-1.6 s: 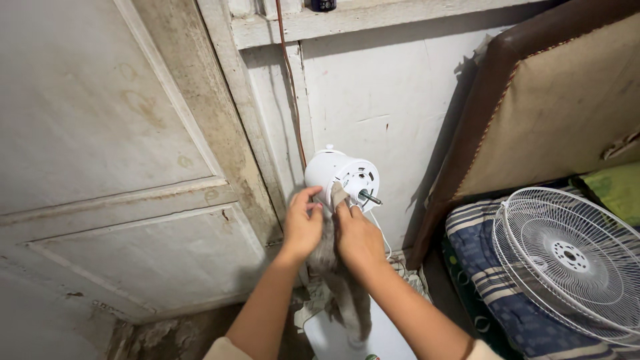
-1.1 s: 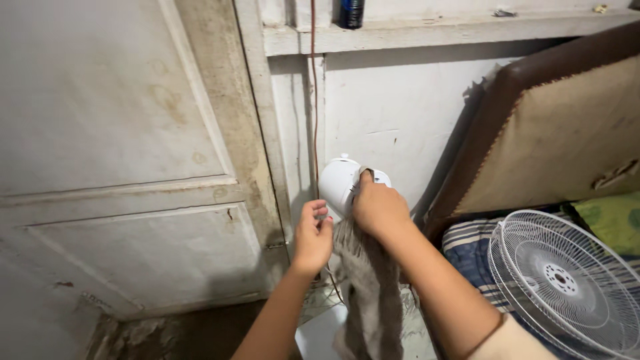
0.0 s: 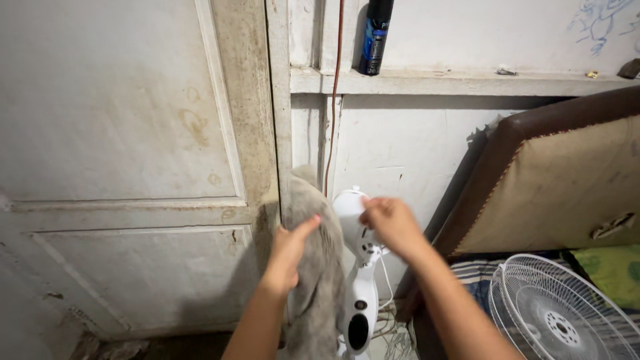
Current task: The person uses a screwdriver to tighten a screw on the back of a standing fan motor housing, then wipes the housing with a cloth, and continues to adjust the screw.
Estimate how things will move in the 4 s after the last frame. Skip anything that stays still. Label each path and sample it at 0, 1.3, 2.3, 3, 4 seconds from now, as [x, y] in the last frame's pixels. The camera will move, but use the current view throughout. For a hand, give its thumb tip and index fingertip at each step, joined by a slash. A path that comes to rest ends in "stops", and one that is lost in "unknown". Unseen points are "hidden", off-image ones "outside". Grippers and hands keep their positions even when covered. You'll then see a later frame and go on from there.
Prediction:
grey cleaning cloth: [314, 265] [324, 214] [322, 197] [340, 204] [298, 217]
white power cord with plug: [386, 280] [418, 271] [399, 291] [395, 275] hidden
left hand: [319, 221]/[319, 215] [339, 182]/[331, 173] [364, 206]/[367, 198] [348, 242]/[345, 215] [336, 178]/[338, 177]
right hand: [364, 199]/[363, 215] [370, 211]/[374, 210] [391, 211]/[393, 210] [362, 205]/[374, 189] [301, 211]/[308, 203]

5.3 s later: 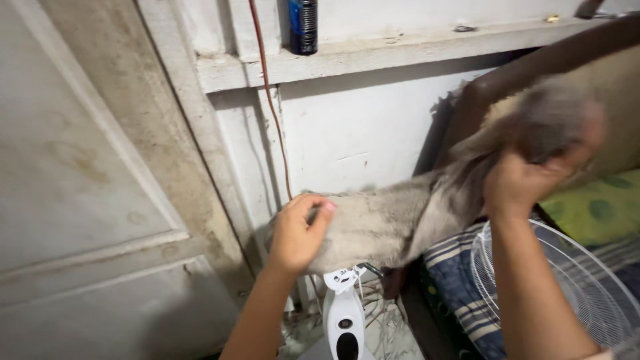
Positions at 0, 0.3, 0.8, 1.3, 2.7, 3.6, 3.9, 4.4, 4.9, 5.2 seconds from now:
grey cleaning cloth: [420, 210] [412, 174] [428, 257] [358, 321] [402, 335] [386, 305] [413, 310] [395, 312] [419, 314] [391, 338]
left hand: [333, 212]/[327, 206] [335, 166]/[327, 173] [353, 210]/[358, 206] [356, 228]/[369, 226] [350, 230]/[361, 225] [350, 238]/[357, 227] [354, 241]/[360, 229] stops
right hand: [512, 130]/[587, 110] [427, 149]/[485, 121] [420, 253]/[454, 231] [350, 307]/[333, 282] [434, 310]/[453, 288] [405, 292]/[376, 267] [427, 273]/[406, 242] [430, 290]/[402, 267] [452, 284]/[424, 260] [435, 290]/[407, 267]

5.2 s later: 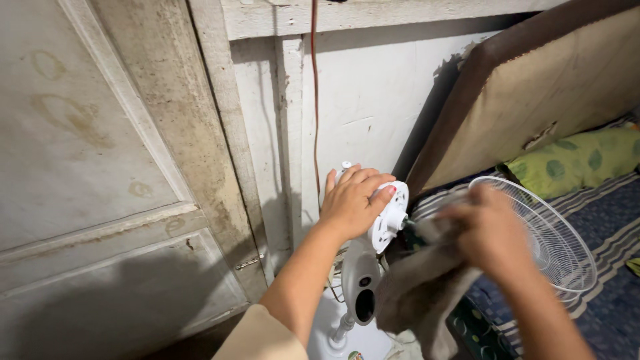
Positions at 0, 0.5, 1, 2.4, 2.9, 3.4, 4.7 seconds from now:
grey cleaning cloth: [425, 285] [516, 226] [478, 263] [366, 280] [471, 322] [629, 356] outside
left hand: [391, 190]/[390, 180] [389, 189]/[388, 180] [389, 190]/[390, 181] [377, 188]/[380, 177] [457, 219]/[454, 204] [595, 280]/[586, 280] [590, 287]/[588, 289]
right hand: [469, 234]/[439, 214] [608, 185]/[570, 169] [500, 195]/[484, 193] [381, 259]/[382, 236] [501, 297]/[503, 281] outside [584, 343]/[571, 330]

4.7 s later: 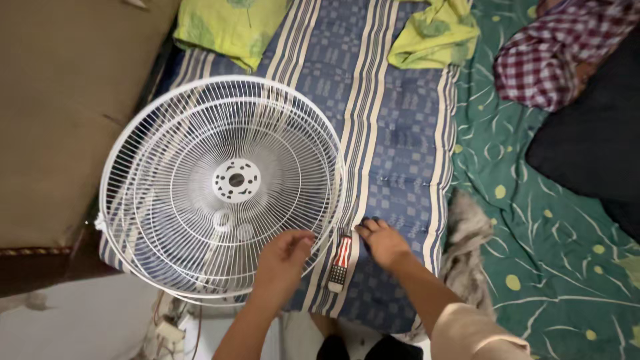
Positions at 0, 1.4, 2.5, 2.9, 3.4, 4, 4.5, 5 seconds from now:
screwdriver with flag-pattern handle: [340, 260] [340, 260] [374, 239] [301, 349] outside hidden hidden hidden
left hand: [308, 243]/[312, 238] [335, 237]/[350, 233] [265, 262]/[279, 255] outside outside unknown
right hand: [372, 242]/[359, 229] [355, 238]/[356, 234] [369, 226]/[372, 222] [281, 316]/[264, 298] outside outside unknown

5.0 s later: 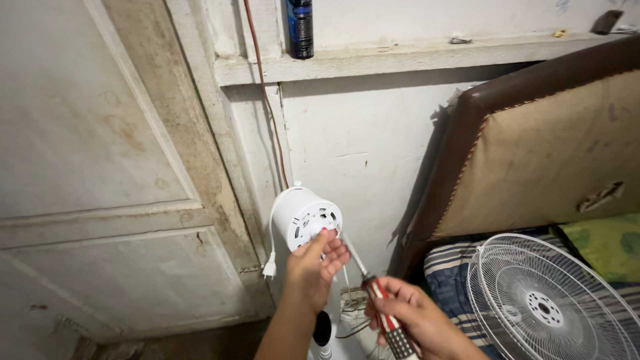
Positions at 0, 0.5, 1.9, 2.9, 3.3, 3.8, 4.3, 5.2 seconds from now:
screwdriver with flag-pattern handle: [380, 298] [373, 276] [364, 265] [360, 249] [366, 251] [371, 250] [378, 236] [366, 237]
small metal screw: [339, 232] [321, 220] [311, 210] [315, 213] [317, 213] [328, 209] [323, 212] [309, 214]
left hand: [321, 234]/[332, 237] [296, 216]/[284, 205] [304, 204]/[299, 200] [306, 205]/[300, 198] [332, 218]/[334, 238] [348, 223]/[344, 239] [352, 221]/[352, 233] [346, 224]/[344, 237]
right hand: [378, 299]/[368, 294] [373, 281]/[361, 275] [359, 250]/[345, 262] [361, 235]/[339, 248] [362, 231]/[350, 245] [373, 274]/[376, 227] [377, 256]/[394, 221] [368, 249]/[385, 227]

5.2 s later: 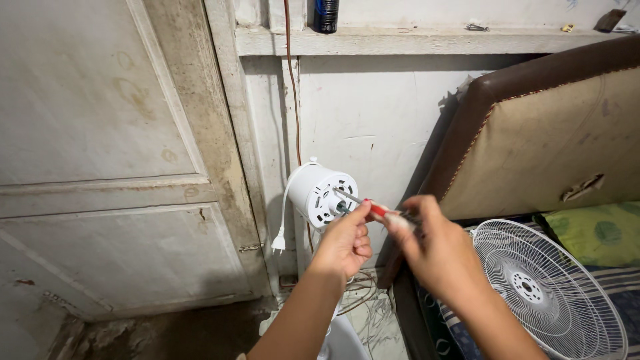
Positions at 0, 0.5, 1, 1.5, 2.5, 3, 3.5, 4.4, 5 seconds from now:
right hand: [394, 225]/[410, 205] [389, 231]/[411, 208] [383, 231]/[405, 202] [388, 239]/[408, 202] [384, 234]/[405, 198] [389, 229]/[412, 200] [393, 225]/[411, 203] [385, 230]/[397, 202] [380, 235]/[393, 206]

